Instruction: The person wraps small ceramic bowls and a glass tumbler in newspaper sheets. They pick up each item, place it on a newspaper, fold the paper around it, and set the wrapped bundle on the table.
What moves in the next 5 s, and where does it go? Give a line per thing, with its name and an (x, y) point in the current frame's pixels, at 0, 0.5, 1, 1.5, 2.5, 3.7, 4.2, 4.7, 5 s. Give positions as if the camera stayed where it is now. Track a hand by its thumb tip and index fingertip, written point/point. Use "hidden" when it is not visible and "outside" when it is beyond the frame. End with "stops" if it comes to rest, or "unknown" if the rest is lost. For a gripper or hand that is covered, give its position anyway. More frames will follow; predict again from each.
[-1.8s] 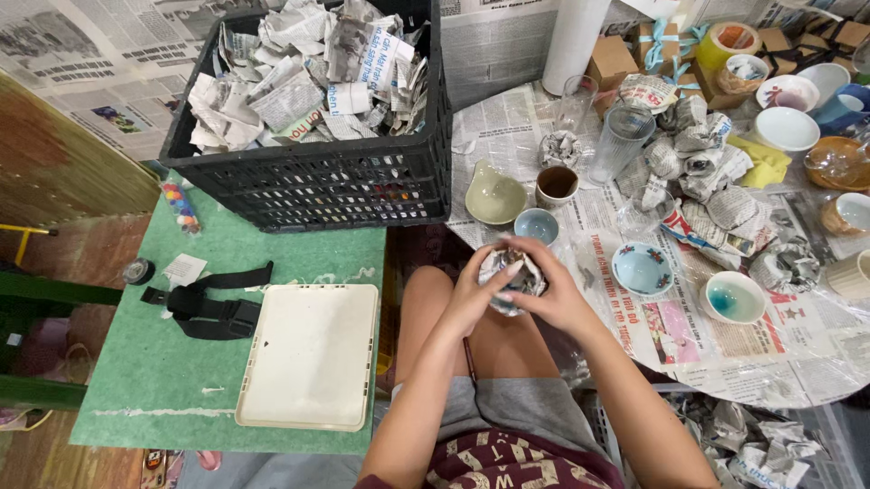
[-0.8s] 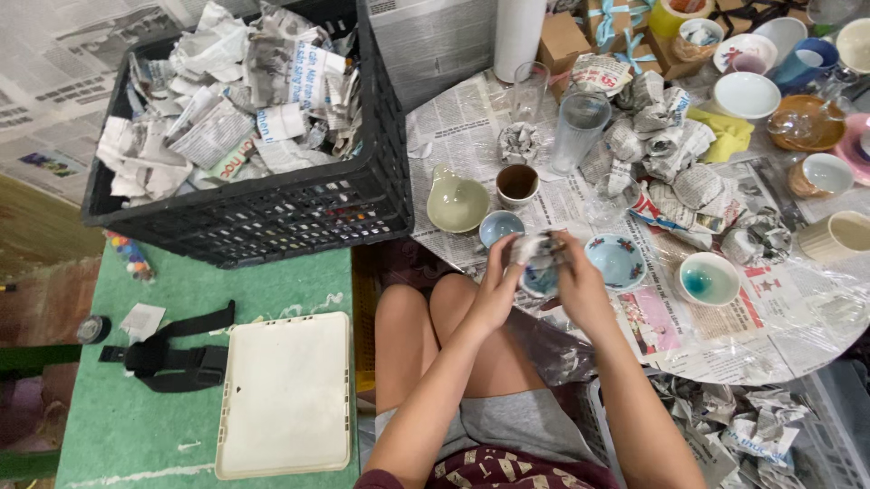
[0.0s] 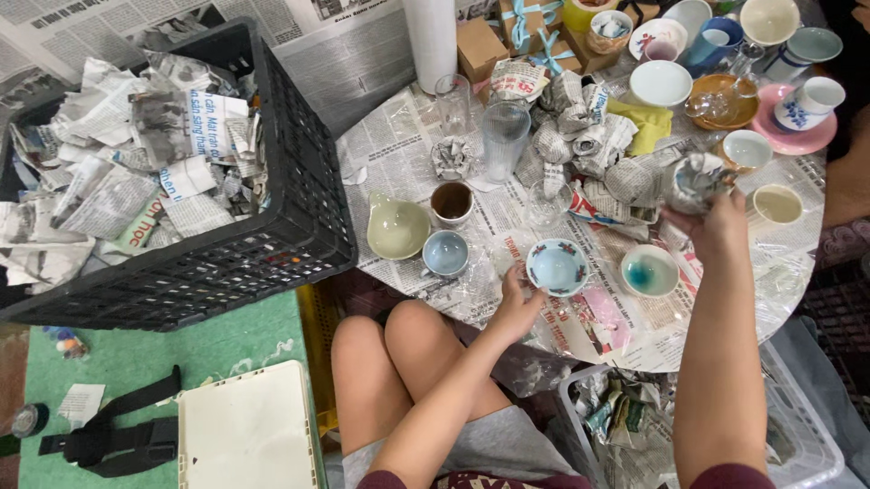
newspaper-wrapped small bowl: (695, 183) (680, 157) (683, 168) stops
newspaper sheet with blue headline: (186, 178) (186, 178) (186, 178) (186, 178) (186, 178) (148, 161) (260, 217) (372, 345) (386, 343)
left hand: (546, 285)/(514, 258) (541, 283)/(536, 268) (536, 277)/(535, 260) (438, 291)/(444, 280) (102, 222)/(15, 200) (136, 214)/(144, 212) (195, 319)/(213, 299) (307, 342)/(310, 325) (359, 357)/(360, 341)
right hand: (712, 191)/(713, 175) (686, 172)/(701, 131) (661, 212)/(678, 193) (464, 284)/(466, 260) (226, 225)/(206, 234) (176, 166)/(180, 154) (307, 230)/(297, 212) (407, 324)/(399, 323) (393, 378)/(382, 357)

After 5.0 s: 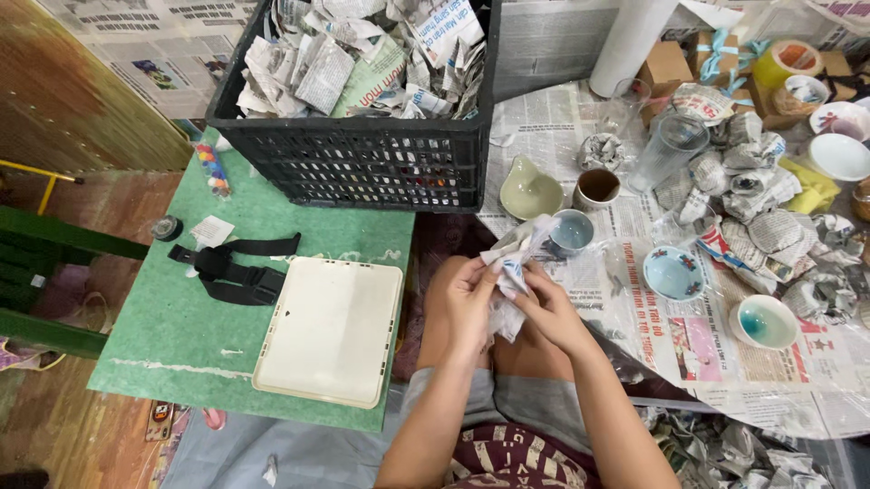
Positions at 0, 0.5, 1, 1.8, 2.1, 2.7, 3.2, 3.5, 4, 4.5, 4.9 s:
light blue floral bowl: (673, 273) (673, 273) (673, 273) (670, 272) (671, 272) (719, 267) stops
newspaper sheet with blue headline: (514, 269) (511, 300) (513, 315) (490, 297) (491, 297) (491, 299) (489, 301) (488, 300) (488, 300) (480, 297) (475, 308)
clear glass tumbler: (673, 228) (673, 228) (673, 228) (673, 228) (673, 228) (673, 228) (673, 228) (673, 228) (673, 223) (541, 243) (496, 278)
left hand: (495, 267)/(497, 257) (421, 270)/(418, 263) (480, 289)/(481, 264) (564, 341)/(554, 290) (565, 340)/(554, 292) (559, 339)/(552, 295) (559, 341)/(551, 298) (560, 341)/(550, 299) (559, 339)/(550, 299) (551, 329)/(537, 288) (474, 296)/(455, 269)
right hand: (512, 298)/(506, 279) (596, 290)/(590, 298) (572, 297)/(573, 306) (635, 297)/(661, 279) (651, 292)/(659, 288) (687, 277)/(700, 275) (688, 271)/(697, 269) (677, 263)/(720, 245) (663, 235)/(663, 236) (564, 267)/(569, 266) (518, 301)/(524, 297)

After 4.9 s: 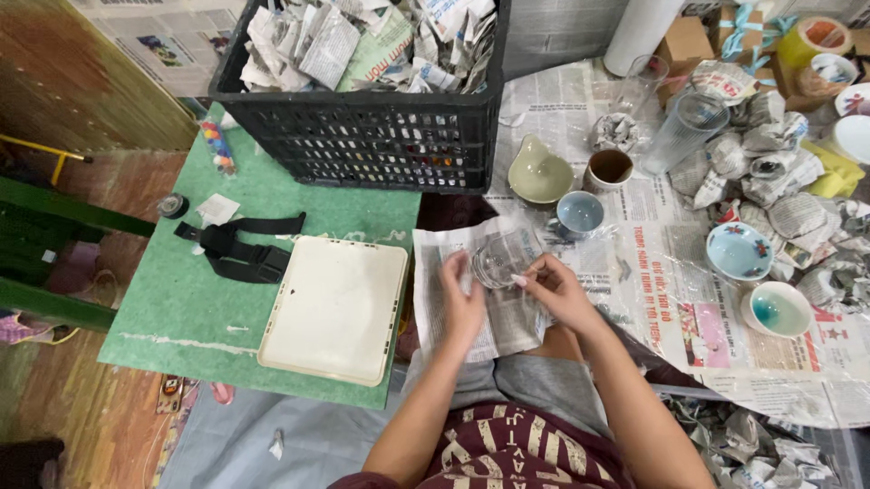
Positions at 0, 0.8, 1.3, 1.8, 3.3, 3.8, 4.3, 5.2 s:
newspaper sheet with blue headline: (478, 291) (467, 296) (475, 288) (475, 287) (510, 282) (507, 282) (501, 290) (498, 284)
clear glass tumbler: (500, 261) (487, 292) (487, 285) (488, 277) hidden hidden hidden hidden
left hand: (478, 277)/(459, 249) (423, 282)/(420, 279) (438, 282)/(441, 274) (439, 287)/(442, 276) (508, 320)/(499, 294) (509, 305)/(501, 289) (514, 316)/(503, 291) (503, 311)/(502, 287)
right hand: (522, 283)/(528, 280) (486, 301)/(500, 296) (489, 289)/(501, 287) (495, 285)/(508, 280) (541, 286)/(566, 255) (539, 309)/(549, 279) (527, 348)/(530, 309) (527, 329)/(522, 319)

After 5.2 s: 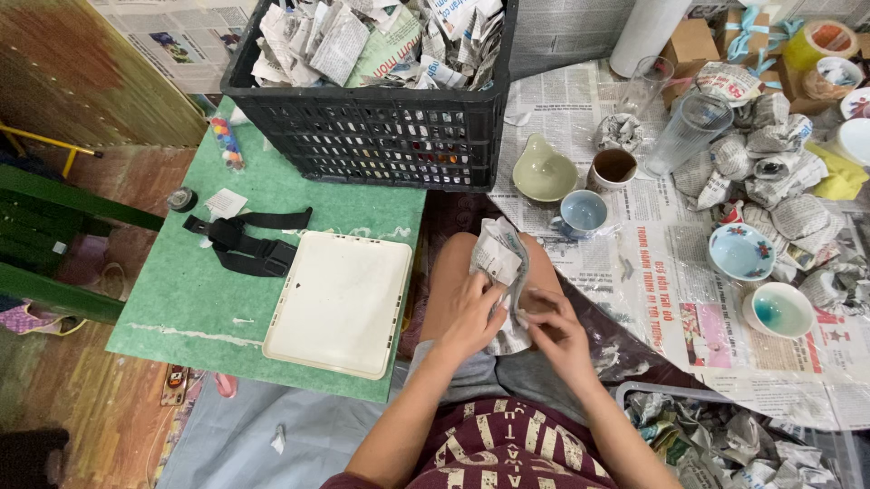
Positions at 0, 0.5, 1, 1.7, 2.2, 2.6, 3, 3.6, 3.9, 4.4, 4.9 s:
newspaper sheet with blue headline: (502, 283) (489, 286) (492, 284) (491, 289) (484, 293) (472, 290) (550, 258) (557, 270) (572, 270) stops
left hand: (506, 309)/(505, 286) (493, 301)/(476, 278) (507, 308)/(484, 294) (487, 303)/(480, 297) (469, 301)/(465, 298) (456, 300)/(450, 299) (508, 278)/(503, 268) (508, 267)/(511, 262) (531, 318)/(510, 276) (523, 283)/(497, 238) (501, 281)/(513, 268)
right hand: (529, 328)/(525, 318) (508, 347)/(496, 327) (527, 330)/(526, 308) (499, 299)/(506, 262) (489, 300)/(499, 272) (472, 303)/(497, 271) (528, 288)/(552, 244) (534, 292)/(595, 259) (555, 280)/(603, 261) (597, 258)/(587, 245) (574, 262)/(583, 248)

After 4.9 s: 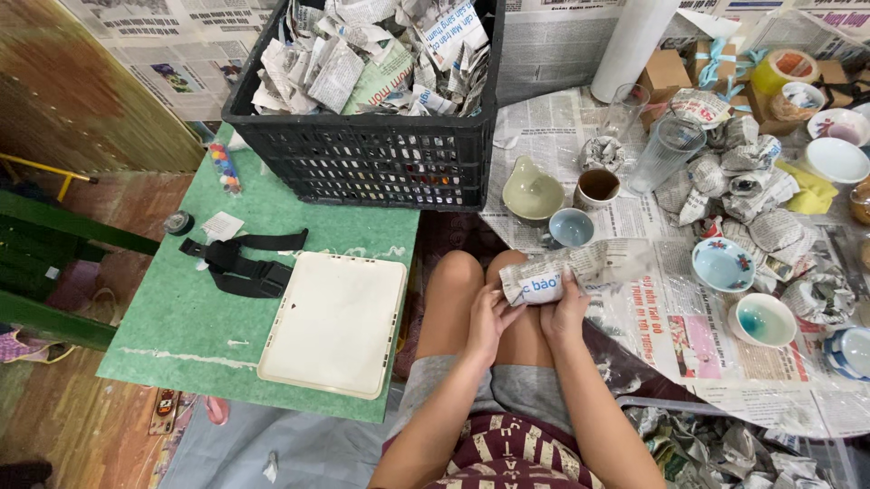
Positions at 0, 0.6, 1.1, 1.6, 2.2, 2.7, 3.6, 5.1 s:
newspaper sheet with blue headline: (560, 274) (558, 279) (569, 277) (554, 279) (535, 283) (548, 277) (541, 284) (524, 279)
left hand: (494, 292)/(505, 280) (503, 299)/(494, 275) (515, 292)/(514, 275) (497, 294)/(499, 281) (520, 314)/(505, 298) (524, 306)/(525, 295) (534, 297)/(533, 283) (526, 307)/(524, 285)
right hand: (564, 273)/(572, 259) (538, 291)/(555, 274) (560, 282)/(575, 269) (521, 294)/(566, 268) (514, 301)/(564, 272) (509, 296)/(547, 267) (507, 295)/(552, 267) (507, 293)/(535, 284)

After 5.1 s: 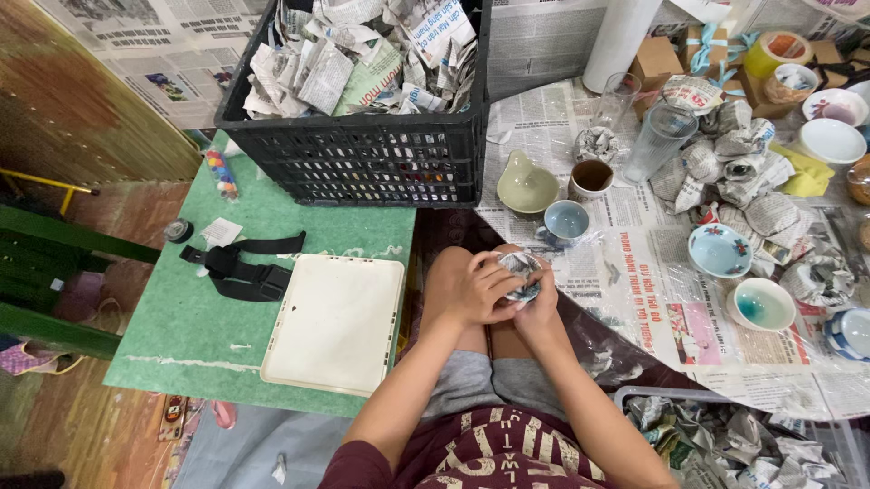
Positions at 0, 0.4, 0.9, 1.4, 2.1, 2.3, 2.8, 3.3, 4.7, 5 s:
newspaper sheet with blue headline: (519, 274) (531, 279) (523, 273) (511, 270) (507, 267) (504, 280) (510, 271) (506, 274) (528, 291) (516, 292)
left hand: (521, 302)/(519, 281) (532, 301)/(524, 293) (548, 293)/(532, 284) (564, 301)/(527, 272) (544, 287)/(519, 279) (564, 303)/(528, 273) (562, 287)/(522, 266) (561, 297)/(524, 267) (487, 278)/(499, 263) (476, 275)/(498, 265)
right hand: (504, 289)/(531, 280) (511, 289)/(539, 279) (510, 287)/(536, 258) (514, 284)/(530, 261) (510, 282)/(526, 260) (547, 286)/(517, 263) (511, 283)/(530, 260) (508, 286)/(525, 260) (501, 299)/(549, 275) (488, 305)/(537, 274)

